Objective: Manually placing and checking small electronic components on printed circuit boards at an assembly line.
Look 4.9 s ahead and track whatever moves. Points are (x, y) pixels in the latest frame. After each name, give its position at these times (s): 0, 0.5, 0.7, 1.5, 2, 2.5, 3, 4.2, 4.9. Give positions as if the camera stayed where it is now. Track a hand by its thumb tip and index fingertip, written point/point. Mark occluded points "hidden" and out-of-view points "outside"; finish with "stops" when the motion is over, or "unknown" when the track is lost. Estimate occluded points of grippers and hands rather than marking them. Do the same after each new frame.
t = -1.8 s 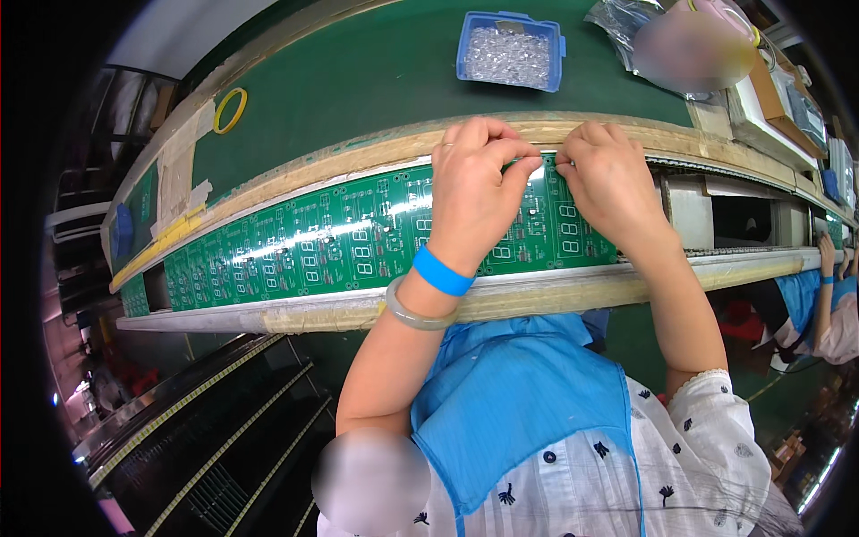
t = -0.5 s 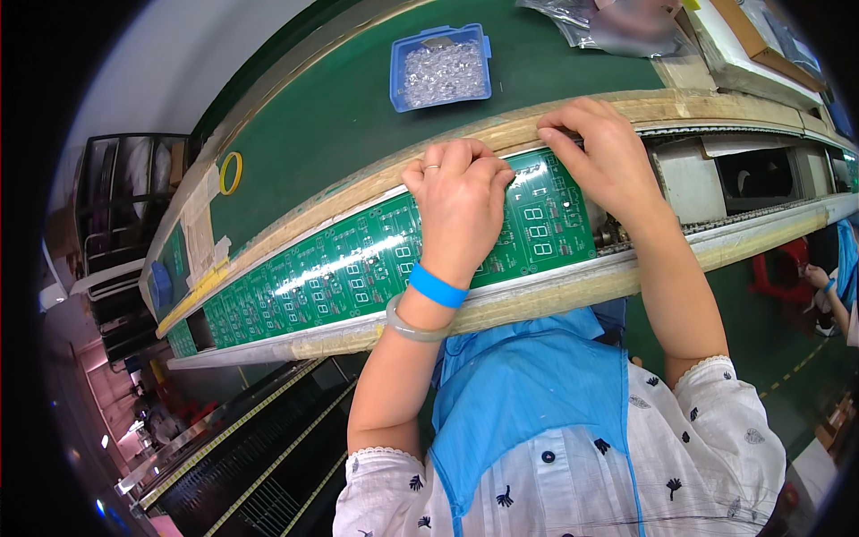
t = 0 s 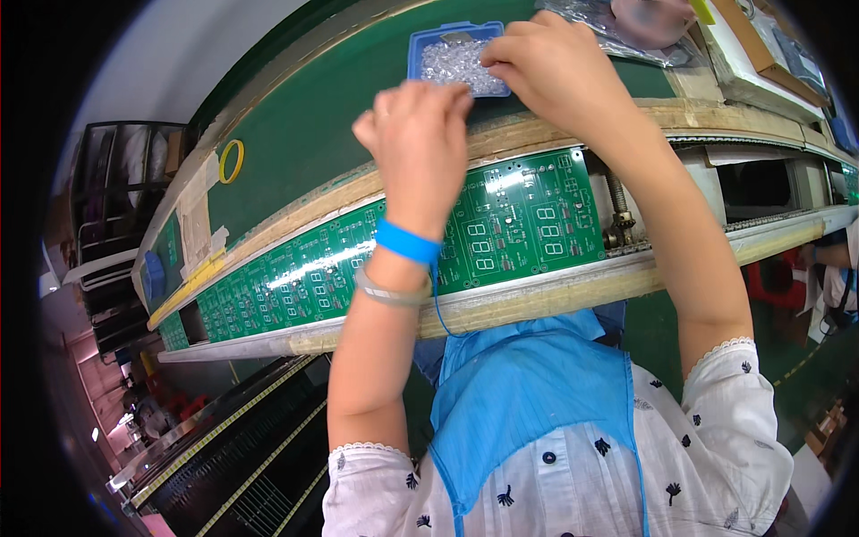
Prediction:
small clear LED: hidden hidden hidden (437, 144) (427, 172) (434, 172) (450, 183) (468, 179) (479, 181)
small clear LED: hidden hidden hidden (483, 149) (473, 170) (475, 173) (484, 175) stops
left hand: (462, 102)/(463, 98) (448, 68)/(444, 68) (457, 66)/(456, 64) (430, 156)/(428, 138) (424, 185)/(424, 159) (428, 181)/(432, 158) (446, 191)/(447, 178) (459, 187)/(463, 173) (467, 185)/(471, 176)
right hand: (503, 62)/(498, 49) (481, 61)/(489, 59) (480, 53)/(489, 51) (492, 156)/(482, 142) (490, 170)/(468, 141) (492, 177)/(471, 153) (498, 176)/(480, 157) stops

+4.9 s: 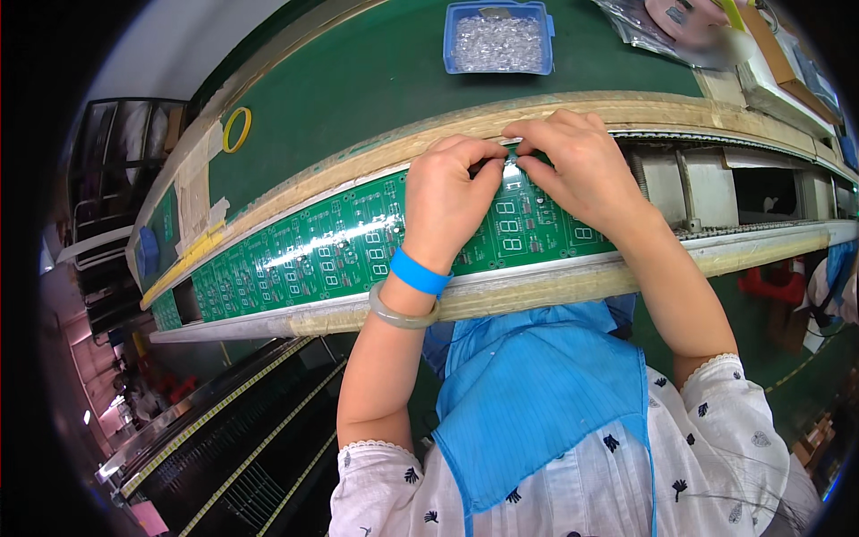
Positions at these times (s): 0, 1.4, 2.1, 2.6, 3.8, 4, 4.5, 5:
small clear LED: hidden hidden hidden hidden (462, 143) (467, 147) (476, 151) (477, 152)
small clear LED: hidden hidden (528, 17) (547, 108) (513, 134) (510, 141) (519, 154) (522, 154)
left hand: (496, 161)/(500, 152) (523, 159)/(522, 153) (509, 34)/(506, 30) (503, 19)/(507, 8) (453, 143)/(455, 115) (456, 150)/(457, 122) (472, 158)/(468, 134) (473, 158)/(469, 137)
right hand: (527, 161)/(513, 136) (519, 39)/(518, 36) (546, 30)/(539, 26) (555, 113)/(543, 91) (526, 138)/(515, 123) (525, 146)/(512, 128) (535, 158)/(512, 137) (536, 156)/(515, 134)

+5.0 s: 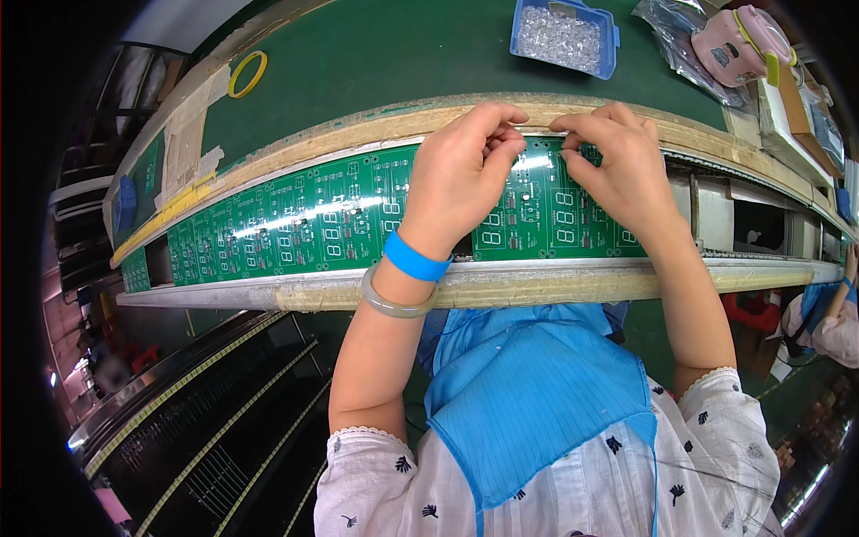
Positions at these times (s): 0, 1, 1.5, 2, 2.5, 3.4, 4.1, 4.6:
small clear LED: (523, 137) (549, 138) hidden hidden hidden hidden hidden hidden
small clear LED: hidden hidden hidden hidden hidden (509, 99) (491, 124) (489, 131)
small clear LED: hidden hidden hidden hidden hidden (553, 117) (519, 127) (514, 142)
left hand: (518, 142)/(518, 121) (544, 146)/(546, 134) (550, 151)/(555, 136) (533, 39)/(533, 36) (559, 37)/(554, 34) (500, 101)/(508, 86) (480, 126)/(482, 118) (484, 136)/(485, 126)
right hand: (576, 154)/(559, 128) (584, 144)/(585, 110) (593, 132)/(594, 100) (586, 50)/(589, 51) (584, 31)/(583, 35) (563, 119)/(548, 106) (525, 134)/(523, 122) (528, 146)/(528, 135)

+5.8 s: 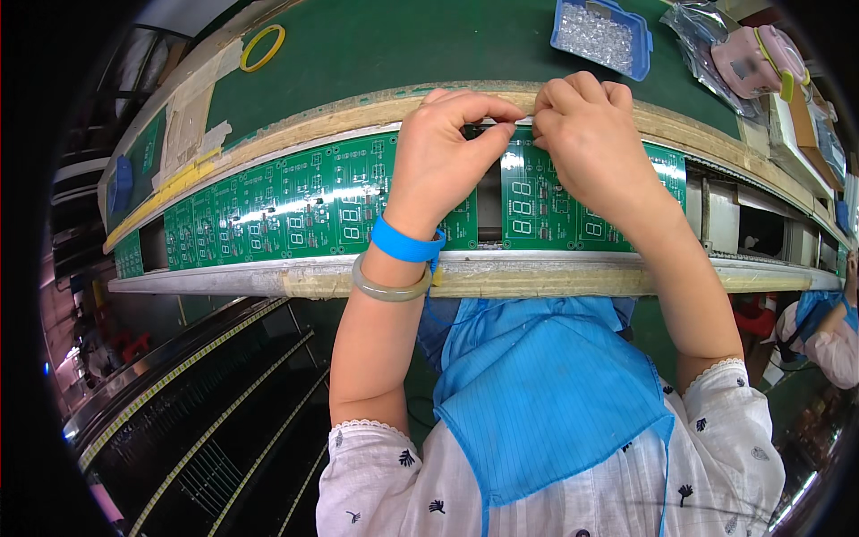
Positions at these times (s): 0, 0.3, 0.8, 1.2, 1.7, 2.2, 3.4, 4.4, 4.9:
small clear LED: (518, 122) (517, 123) (519, 124) (527, 130) (527, 135) (528, 137) (529, 138) hidden hidden
left hand: (507, 130)/(513, 116) (505, 129)/(512, 116) (509, 133)/(518, 113) (516, 136)/(524, 117) (517, 142)/(524, 129) (518, 140)/(527, 131) (520, 142)/(528, 128) (572, 35)/(570, 24) (591, 34)/(588, 26)
right hand: (552, 130)/(552, 125) (562, 138)/(551, 133) (548, 132)/(553, 128) (554, 123)/(561, 114) (575, 121)/(576, 114) (582, 119)/(581, 110) (600, 102)/(602, 91) (617, 33)/(619, 35) (671, 65)/(659, 53)

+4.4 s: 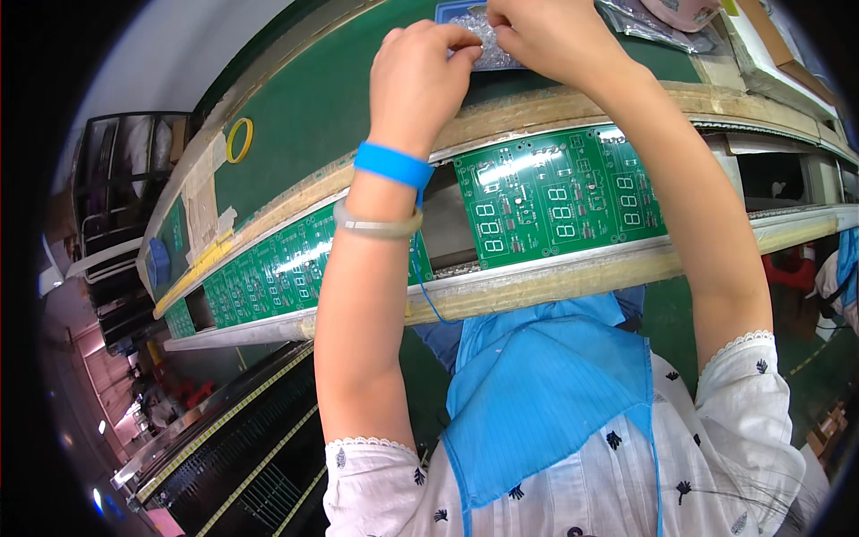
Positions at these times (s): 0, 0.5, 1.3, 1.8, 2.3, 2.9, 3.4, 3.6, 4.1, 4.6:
small clear LED: hidden hidden (446, 122) (428, 141) (422, 149) (427, 147) (424, 149) (427, 149) (442, 153) (444, 148)
small clear LED: hidden (556, 32) (487, 105) (464, 130) (466, 153) hidden hidden hidden hidden hidden
left hand: (469, 48)/(464, 37) (495, 34)/(491, 27) (433, 130)/(439, 114) (416, 147)/(425, 136) (412, 150)/(421, 150) (417, 154)/(417, 152) (418, 155)/(419, 154) (421, 155)/(420, 153) (432, 159)/(432, 158) (432, 155)/(431, 143)
right hand: (509, 25)/(513, 25) (566, 34)/(555, 25) (495, 109)/(479, 91) (468, 134)/(466, 126) (478, 152)/(479, 139) (487, 153)/(492, 150) (487, 153)/(495, 145) (488, 155)/(496, 148) (452, 155)/(458, 143) (450, 150)/(459, 149)

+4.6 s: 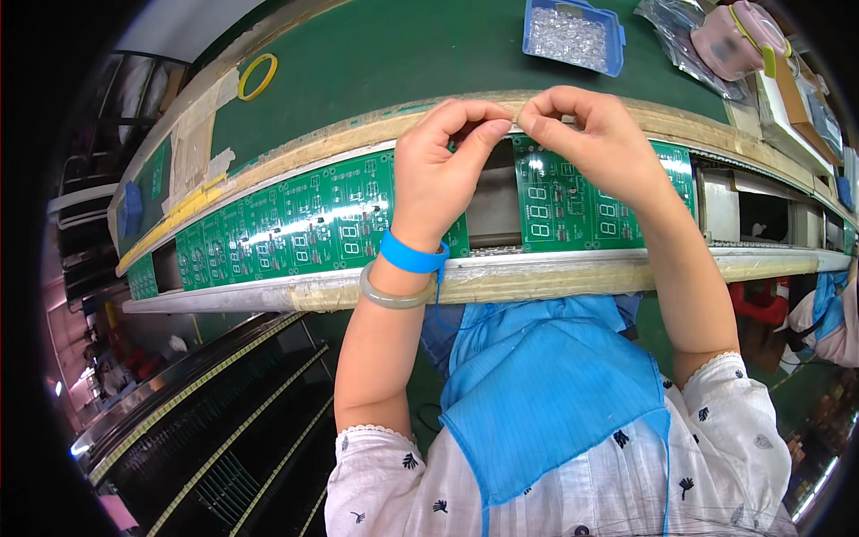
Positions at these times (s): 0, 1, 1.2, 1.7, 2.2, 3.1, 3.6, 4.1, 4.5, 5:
green three-section circuit board panel: (613, 200) (613, 200) (613, 200) (613, 200) (620, 192) (776, 209) stops
green four-section circuit board panel: (342, 211) (342, 211) (342, 211) (342, 211) (324, 214) (475, 195) (528, 194) stops
small clear LED: (514, 122) (515, 148) (516, 146) (532, 152) hidden hidden hidden hidden hidden hidden
left hand: (500, 126)/(501, 114) (506, 147)/(507, 142) (507, 145)/(507, 140) (524, 150)/(520, 146) (354, 180)/(344, 170) (460, 236)/(399, 217) (505, 252)/(459, 215) (547, 40)/(548, 43) (556, 26)/(558, 27) (589, 61)/(592, 59)
right hand: (524, 126)/(522, 129) (568, 97)/(567, 99) (567, 97)/(568, 97) (567, 100)/(567, 97) (521, 257)/(518, 225) (721, 217)/(730, 209) (650, 208)/(656, 182) (590, 52)/(589, 47) (591, 48)/(587, 48) (621, 52)/(608, 57)

